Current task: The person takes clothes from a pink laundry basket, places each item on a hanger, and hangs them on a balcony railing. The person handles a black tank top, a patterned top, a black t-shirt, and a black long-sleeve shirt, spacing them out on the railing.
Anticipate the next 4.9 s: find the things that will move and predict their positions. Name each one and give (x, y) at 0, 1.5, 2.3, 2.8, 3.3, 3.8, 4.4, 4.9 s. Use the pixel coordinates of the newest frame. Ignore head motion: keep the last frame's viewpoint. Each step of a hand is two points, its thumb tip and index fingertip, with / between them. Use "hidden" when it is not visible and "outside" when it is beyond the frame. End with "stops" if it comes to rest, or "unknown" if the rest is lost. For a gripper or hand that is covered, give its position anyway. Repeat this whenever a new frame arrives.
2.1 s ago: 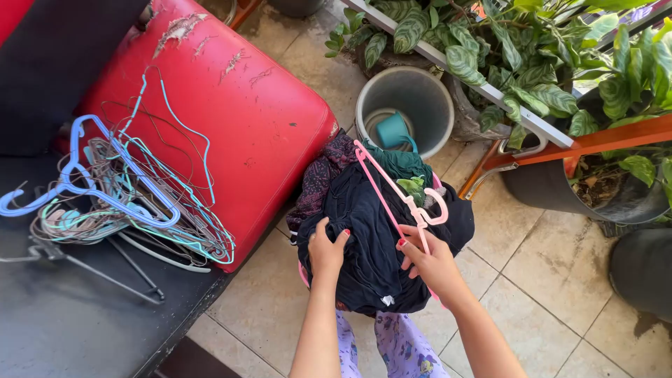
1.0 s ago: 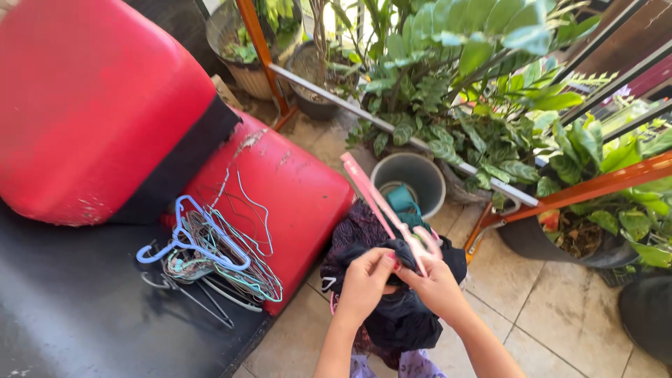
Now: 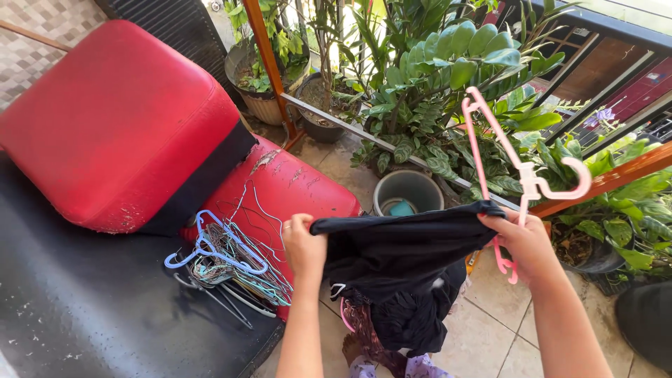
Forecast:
pink plastic hanger: (506, 187) (433, 232) (498, 198) (571, 183) (571, 192) (472, 131) (648, 175) (574, 203)
black tank top: (399, 250) (354, 246) (403, 282) (410, 258) (410, 279) (419, 238) (376, 277) (393, 260)
left hand: (320, 229)/(308, 222) (389, 209)/(385, 182) (408, 182)/(395, 179) (443, 181)/(439, 183) (444, 191)/(440, 192) (363, 162)/(361, 161) (459, 186)/(452, 191) (401, 220)/(403, 217)
right hand: (482, 220)/(481, 216) (445, 266)/(439, 266) (515, 216)/(593, 204) (412, 229)/(401, 220) (393, 227)/(404, 209) (498, 237)/(485, 224) (366, 244)/(365, 237) (406, 231)/(408, 228)

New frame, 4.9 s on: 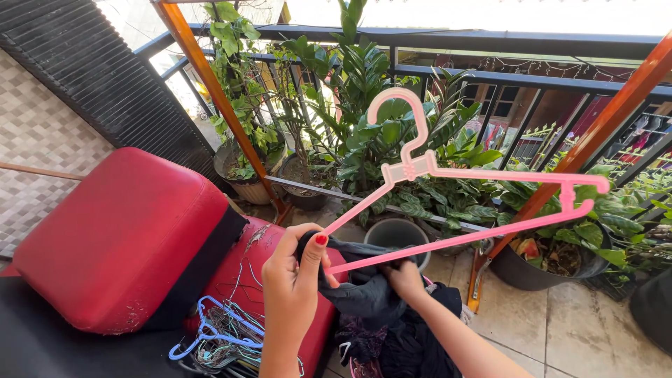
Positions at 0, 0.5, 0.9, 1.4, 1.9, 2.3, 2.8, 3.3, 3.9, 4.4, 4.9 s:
pink plastic hanger: (420, 205) (333, 185) (357, 207) (395, 217) (422, 197) (433, 185) (416, 178) (406, 178) (392, 142) (440, 72) (435, 84)
black tank top: (362, 289) (373, 267) (360, 282) (392, 266) (400, 265) (414, 260) (388, 248) (377, 262) (377, 233) (438, 176) (453, 161)
left hand: (320, 238)/(328, 239) (265, 232)/(274, 235) (282, 240)/(288, 241) (319, 235)/(324, 235) (346, 183)/(351, 180) (374, 164)/(377, 153) (341, 166)/(339, 154) (330, 163)/(333, 154) (318, 137)/(297, 119) (375, 86)/(345, 75) (370, 108)/(346, 102)
right hand: (382, 268)/(385, 265) (441, 234)/(447, 225) (469, 228)/(454, 210) (461, 205)/(460, 199) (484, 210)/(479, 209) (493, 213)/(493, 203) (478, 205)/(482, 191) (481, 218)/(474, 206) (483, 177)/(481, 161) (529, 111)/(530, 92) (518, 99)/(514, 86)

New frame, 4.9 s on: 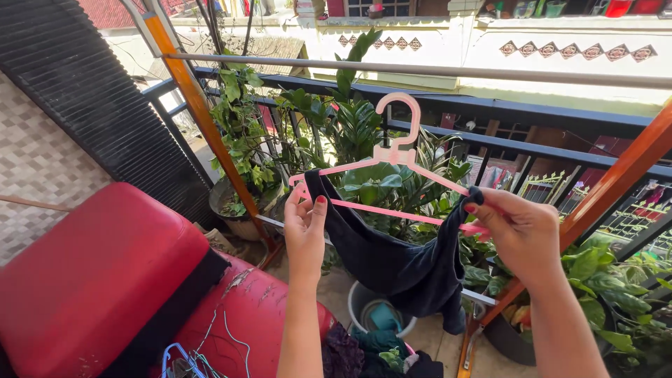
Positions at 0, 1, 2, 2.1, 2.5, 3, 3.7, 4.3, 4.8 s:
pink plastic hanger: (390, 183) (333, 73) outside outside outside outside outside outside outside
black tank top: (404, 268) (328, 188) (352, 18) (356, 16) (365, 31) (372, 28) (389, 25) (376, 32) (401, 62)
left hand: (320, 202)/(304, 187) (285, 141)/(291, 136) (330, 1)/(331, 6) outside/(336, 6) (356, 3)/(348, 19) (364, 5)/(367, 10) outside/(380, 1) outside/(358, 10) outside
right hand: (474, 210)/(470, 195) (401, 91)/(400, 101) outside outside outside outside outside outside outside

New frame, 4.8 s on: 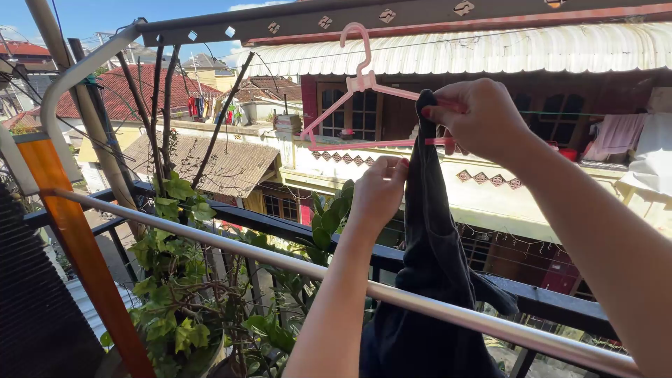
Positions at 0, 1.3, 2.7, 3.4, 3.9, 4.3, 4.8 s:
pink plastic hanger: (365, 111) (421, 136) (338, 168) (365, 134) (371, 88) (361, 100) (350, 128)
black tank top: (436, 283) (438, 287) (368, 284) (393, 272) (391, 217) (400, 216) (375, 250)
left hand: (409, 161)/(404, 167) (332, 196)/(337, 200) (328, 181)/(316, 163) (355, 169)/(346, 165) (356, 170)/(346, 167) (356, 169)/(348, 169) (344, 189)/(349, 177)
right hand: (433, 113)/(430, 112) (518, 118)/(506, 124) (392, 173)/(391, 167) (401, 146)/(394, 128) (407, 98)/(404, 82) (387, 118)/(388, 97) (403, 172)/(411, 127)

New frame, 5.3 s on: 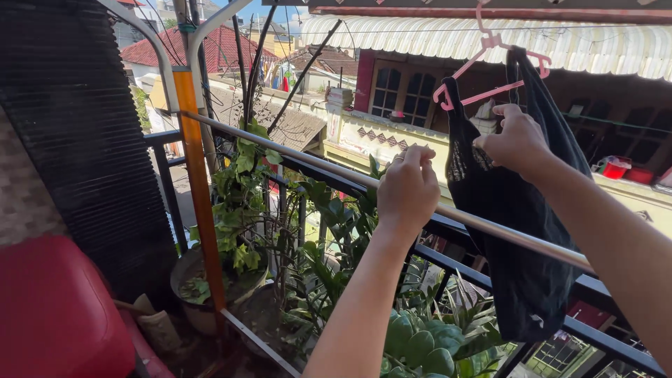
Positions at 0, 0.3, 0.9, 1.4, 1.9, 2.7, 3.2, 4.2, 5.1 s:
left hand: (426, 166)/(431, 158) (416, 184)/(423, 173) (418, 189)/(423, 178) (415, 191)/(423, 190) (416, 186)/(423, 182) outside unknown
right hand: (479, 141)/(496, 113) (469, 150)/(485, 123) (469, 147)/(479, 128) (468, 112)/(478, 112) (438, 120)/(442, 116) outside outside outside outside

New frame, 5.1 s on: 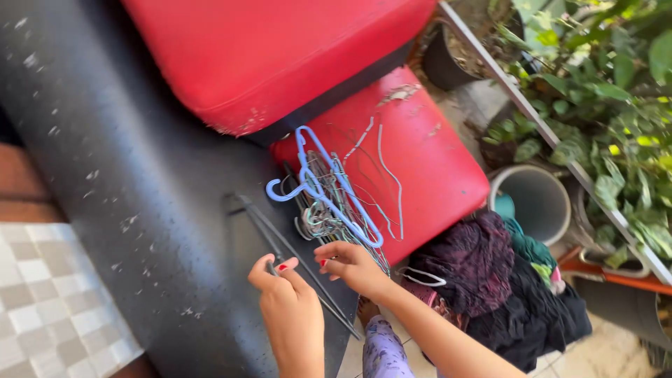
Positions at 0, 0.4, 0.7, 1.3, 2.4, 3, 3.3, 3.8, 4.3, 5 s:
dark gray plastic hanger: (289, 265) (402, 261) (511, 243) (521, 260) outside outside outside outside outside hidden
dark purple patterned garment: (464, 262) (464, 262) (464, 262) (474, 250) outside outside outside outside outside outside
left hand: (280, 273)/(274, 262) (409, 235)/(385, 238) (536, 224)/(515, 232) (469, 282)/(453, 276) (658, 324)/(636, 308) outside outside outside outside outside
right hand: (324, 264)/(316, 256) (399, 283)/(397, 244) (511, 308)/(506, 279) (527, 304)/(523, 290) outside outside outside outside outside outside/(643, 352)

